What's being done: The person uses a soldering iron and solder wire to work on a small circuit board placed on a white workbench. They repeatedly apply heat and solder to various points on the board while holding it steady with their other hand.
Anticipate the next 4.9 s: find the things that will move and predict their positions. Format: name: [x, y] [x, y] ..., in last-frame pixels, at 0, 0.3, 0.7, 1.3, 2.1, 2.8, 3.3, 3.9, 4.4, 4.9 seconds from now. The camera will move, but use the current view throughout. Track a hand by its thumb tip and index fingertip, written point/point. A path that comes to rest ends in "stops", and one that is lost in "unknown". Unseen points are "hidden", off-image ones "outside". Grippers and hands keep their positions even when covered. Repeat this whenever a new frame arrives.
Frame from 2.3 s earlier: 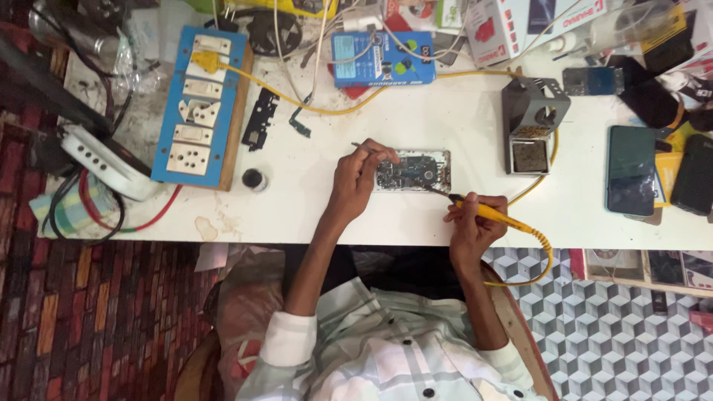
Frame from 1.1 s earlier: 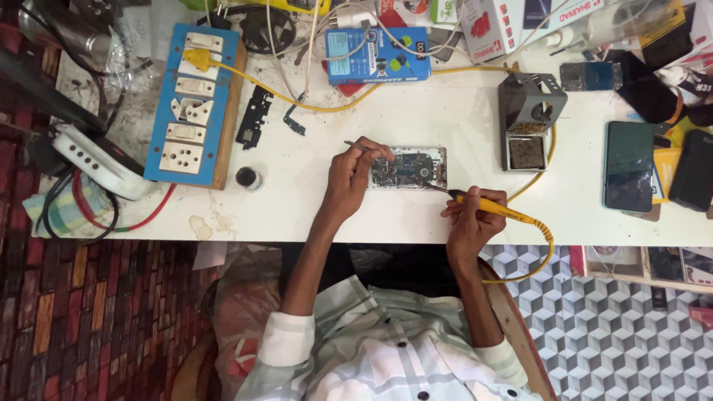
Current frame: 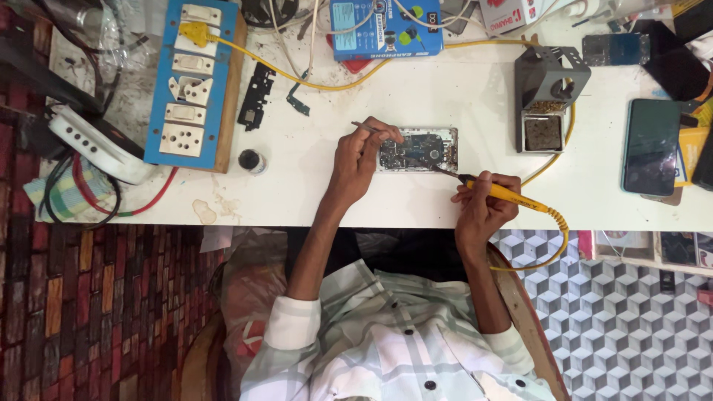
yellow soldering iron: [494, 189] [497, 192] [496, 191] [497, 190] [497, 188] [498, 189] [516, 184] [508, 184] stops
right hand: [488, 172]/[487, 179] [493, 175]/[493, 180] [492, 174]/[490, 180] [493, 173]/[491, 179] [494, 173]/[492, 178] [493, 172]/[493, 179] [516, 169]/[510, 171] [504, 166]/[500, 174] stops

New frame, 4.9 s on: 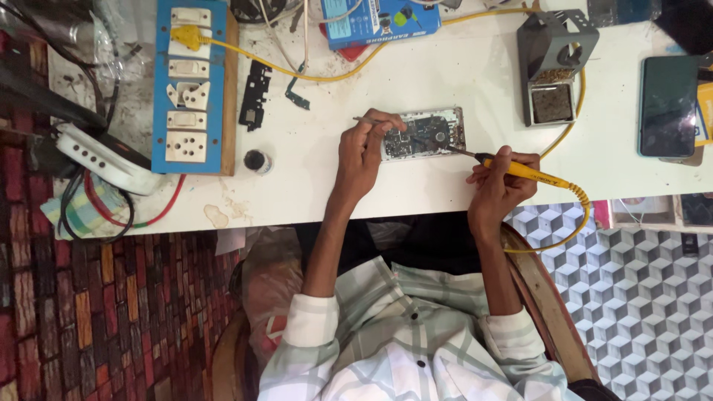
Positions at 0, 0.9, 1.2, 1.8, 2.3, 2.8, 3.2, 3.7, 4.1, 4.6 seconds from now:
yellow soldering iron: [513, 167] [510, 169] [510, 166] [473, 133] [461, 104] [457, 107] [459, 109] [443, 103] [446, 107] [456, 110]
metal tweezers: [372, 123] [372, 123] [373, 121] [452, 139] [446, 103] [442, 103] [444, 106] [428, 100] [431, 105] [440, 105]
left hand: [384, 120]/[398, 128] [386, 120]/[400, 127] [385, 123]/[397, 130] [486, 177]/[487, 114] [472, 114]/[461, 93] [458, 114]/[458, 98] [466, 115]/[457, 105] [449, 105]/[452, 92] [454, 107]/[455, 95] [461, 114]/[461, 97]
right hand: [509, 148]/[504, 159] [502, 150]/[502, 160] [502, 150]/[501, 158] [452, 132]/[461, 124] [532, 327]/[501, 285] [645, 117]/[707, 112] [643, 113]/[696, 104] [640, 110]/[705, 96] [642, 111]/[707, 99] [648, 107]/[712, 97]

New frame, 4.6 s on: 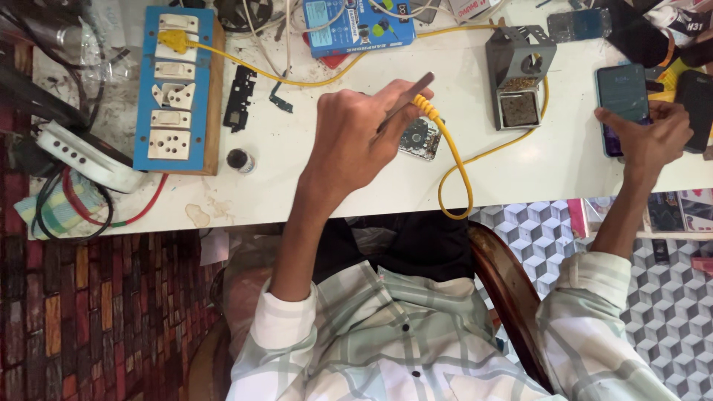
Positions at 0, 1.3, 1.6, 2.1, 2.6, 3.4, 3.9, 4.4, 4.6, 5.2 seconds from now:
yellow soldering iron: [421, 102] [518, 162] [514, 158] [502, 158] [544, 172] [509, 147] [499, 145] [496, 144] stops
metal tweezers: [407, 98] [363, 101] [366, 122] [361, 112] [365, 127] [363, 106] [354, 108] [352, 113] [353, 114] [364, 124]
left hand: [425, 105]/[426, 91] [373, 107]/[356, 117] [370, 130]/[360, 144] [375, 118]/[371, 113] [384, 143]/[362, 125] [368, 111]/[378, 103] [355, 102]/[364, 105] [355, 109]/[362, 111] [359, 113]/[366, 116] [371, 124]/[374, 136]
right hand: [607, 114]/[661, 104] [512, 146]/[499, 144] [513, 146]/[498, 145] [508, 152]/[499, 141] [550, 168]/[543, 161] [506, 136]/[496, 143] [492, 134]/[484, 140] [487, 132]/[480, 138] stops

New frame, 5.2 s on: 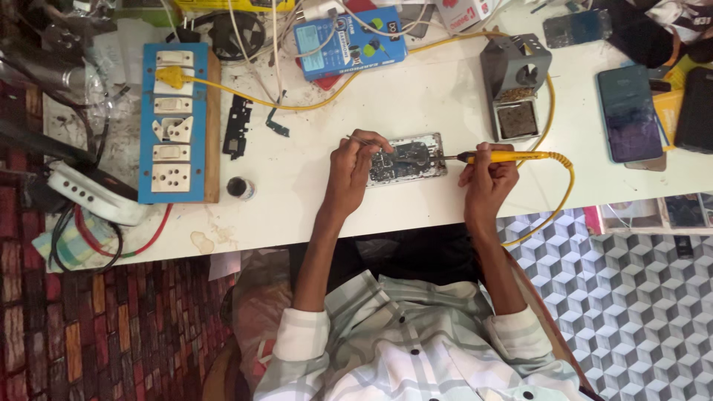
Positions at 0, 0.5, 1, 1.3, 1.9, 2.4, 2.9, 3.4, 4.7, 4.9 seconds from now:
yellow soldering iron: [495, 156] [497, 159] [509, 159] [506, 157] [493, 165] [494, 170] [495, 171] [493, 171] [498, 169] [499, 169]
right hand: [484, 143]/[479, 151] [484, 146]/[479, 154] [503, 147]/[493, 154] [498, 147]/[488, 154] [486, 147]/[479, 162] [487, 154]/[485, 166] stops

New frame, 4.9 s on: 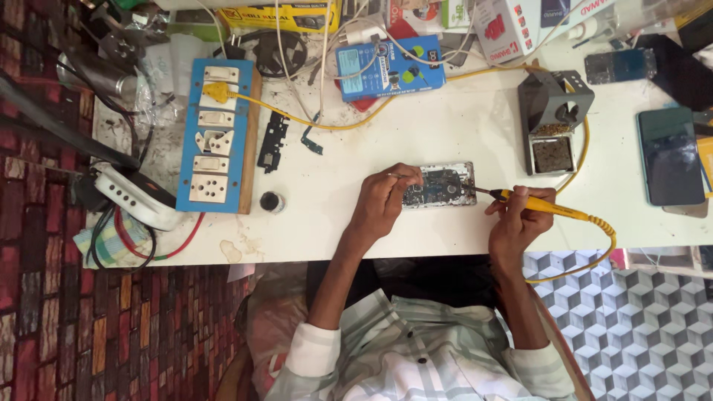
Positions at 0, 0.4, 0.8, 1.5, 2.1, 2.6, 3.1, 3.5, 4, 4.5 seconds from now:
yellow soldering iron: [530, 203] [529, 200] [530, 202] [530, 198] [534, 199] [537, 194] [533, 189] [532, 187] [532, 188] [524, 185]
left hand: [409, 177]/[411, 183] [408, 178]/[406, 186] [408, 178]/[405, 188] [410, 179]/[416, 185] [400, 177]/[409, 184] [398, 176]/[406, 180] [392, 178]/[397, 186] [400, 174]/[407, 185] stops
right hand: [521, 187]/[518, 195] [522, 185]/[519, 192] [523, 186]/[521, 194] [521, 184]/[518, 190] [530, 184]/[523, 192] [548, 179]/[528, 184] [530, 171]/[519, 183] [524, 171]/[518, 181] [527, 173]/[519, 183] [517, 169]/[513, 181]

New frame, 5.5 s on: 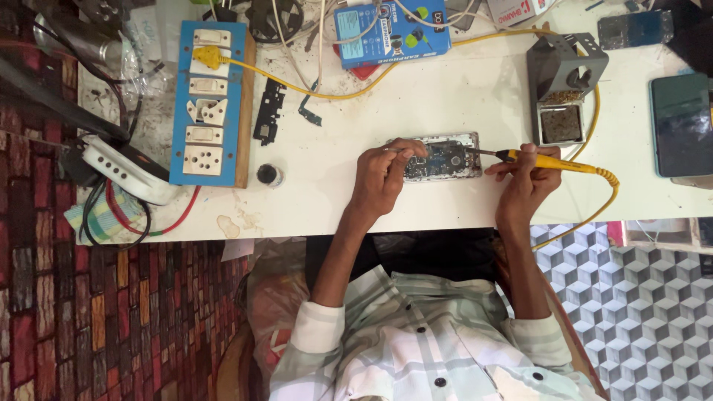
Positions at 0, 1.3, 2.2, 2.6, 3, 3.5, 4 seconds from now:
yellow soldering iron: [538, 160] [541, 159] [549, 162] [555, 165] [556, 163] [565, 166] [564, 171]
metal tweezers: [397, 150] [400, 149] [400, 147] [404, 145] [400, 142] [392, 133] [394, 134]
left hand: [408, 148]/[419, 157] [409, 150]/[412, 160] [410, 146]/[421, 157] [407, 150]/[416, 156] [407, 145]/[415, 154] [404, 137]/[414, 143] [408, 139]/[415, 146]
right hand: [533, 145]/[527, 155] [536, 145]/[527, 154] [544, 144]/[531, 154] [556, 150]/[538, 152] [544, 152]/[539, 149] [566, 159]/[549, 166] [563, 160]/[552, 170]

